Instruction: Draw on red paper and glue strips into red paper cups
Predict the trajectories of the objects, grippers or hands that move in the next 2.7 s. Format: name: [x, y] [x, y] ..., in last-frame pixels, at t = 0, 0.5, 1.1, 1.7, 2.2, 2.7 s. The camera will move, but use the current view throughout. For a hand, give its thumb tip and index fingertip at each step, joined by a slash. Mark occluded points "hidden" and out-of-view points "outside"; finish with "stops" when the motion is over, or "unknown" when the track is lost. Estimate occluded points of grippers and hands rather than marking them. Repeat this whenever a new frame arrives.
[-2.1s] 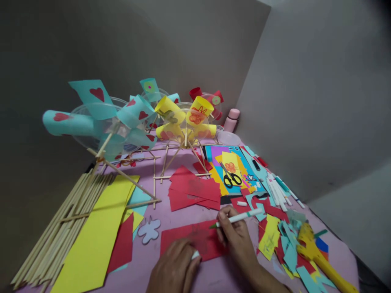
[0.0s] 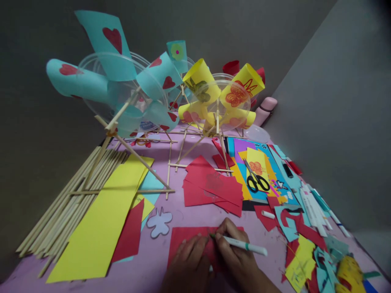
white marker with green tip: [239, 243] [243, 240] [239, 243] [239, 243] [238, 243] [246, 235]
right hand: [218, 237]/[215, 245] [222, 231]/[224, 243] [220, 233]/[218, 245] [220, 231]/[218, 244] [220, 232]/[218, 245] [223, 228]/[226, 240]

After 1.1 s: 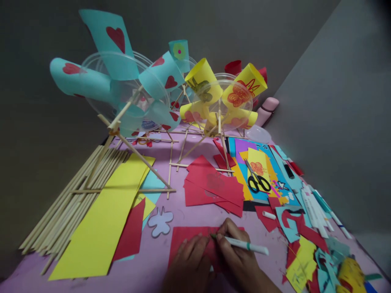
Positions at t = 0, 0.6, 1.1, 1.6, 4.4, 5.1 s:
white marker with green tip: [240, 243] [240, 243] [240, 243] [247, 236] [247, 241] [241, 243]
right hand: [221, 233]/[219, 245] [221, 231]/[219, 244] [221, 232]/[219, 244] [224, 228]/[227, 240] [224, 228]/[228, 242] [219, 233]/[221, 245]

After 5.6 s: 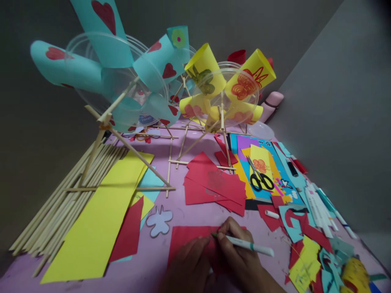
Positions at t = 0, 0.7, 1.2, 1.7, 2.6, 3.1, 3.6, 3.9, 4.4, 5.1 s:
white marker with green tip: [243, 243] [251, 248] [251, 242] [248, 242] [240, 249] [254, 239] [248, 241] stops
white marker cap: hidden hidden [190, 244] [202, 256] [198, 253] [200, 256] stops
right hand: [220, 232]/[221, 246] [226, 236]/[227, 248] [226, 231]/[227, 242] [223, 231]/[226, 243] [214, 242]/[221, 256] [231, 230]/[232, 241] [226, 233]/[228, 244] stops

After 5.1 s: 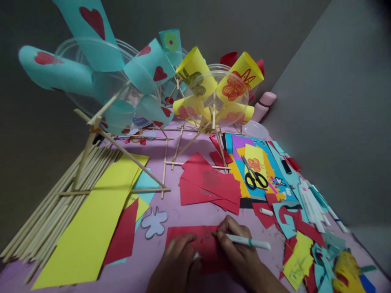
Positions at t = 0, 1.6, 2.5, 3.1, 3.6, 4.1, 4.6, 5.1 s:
white marker with green tip: [241, 240] [234, 251] [236, 255] [237, 261] [248, 248] stops
right hand: [220, 233]/[222, 243] [211, 242]/[213, 253] [212, 246]/[217, 255] [213, 251]/[220, 263] [226, 240]/[228, 245] [225, 244]/[227, 247] stops

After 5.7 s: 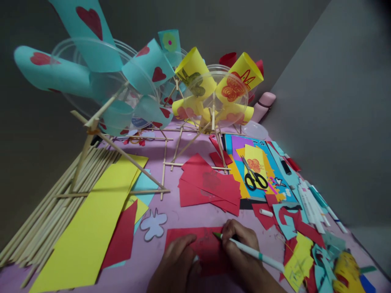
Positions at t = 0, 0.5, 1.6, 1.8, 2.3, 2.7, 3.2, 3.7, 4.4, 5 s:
white marker with green tip: [249, 250] [246, 250] [248, 251] [245, 250] [239, 261] [242, 249] [246, 235] [243, 234] [243, 221] [237, 226]
white marker cap: [195, 259] [196, 259] [195, 259] [195, 259] [196, 259] [197, 259] [220, 281] [190, 255] [189, 208] hidden
left hand: [195, 260]/[198, 251] [196, 260]/[200, 251] [197, 260]/[199, 250] [196, 261]/[199, 251] [196, 262]/[200, 247] [199, 261]/[202, 247] [223, 289]/[218, 278] [187, 250]/[193, 265] [192, 209]/[198, 216] [202, 212]/[208, 222]
right hand: [226, 244]/[228, 248] [225, 246]/[227, 250] [226, 244]/[228, 249] [225, 246]/[226, 249] [215, 249]/[220, 260] unknown

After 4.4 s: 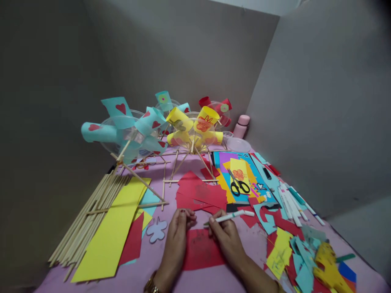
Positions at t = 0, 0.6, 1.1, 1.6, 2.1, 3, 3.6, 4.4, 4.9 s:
white marker with green tip: [225, 218] [221, 224] [221, 225] [219, 226] [218, 226] [218, 225] [224, 222] [215, 228] [222, 224]
left hand: [184, 210]/[190, 218] [191, 212]/[197, 221] stops
right hand: [210, 217]/[212, 226] [208, 226]/[211, 232] [208, 228]/[211, 235] [207, 229]/[210, 236] [206, 229]/[210, 236] [206, 229]/[210, 235] [210, 224]/[213, 233] [202, 230]/[205, 238] [209, 226]/[212, 234]

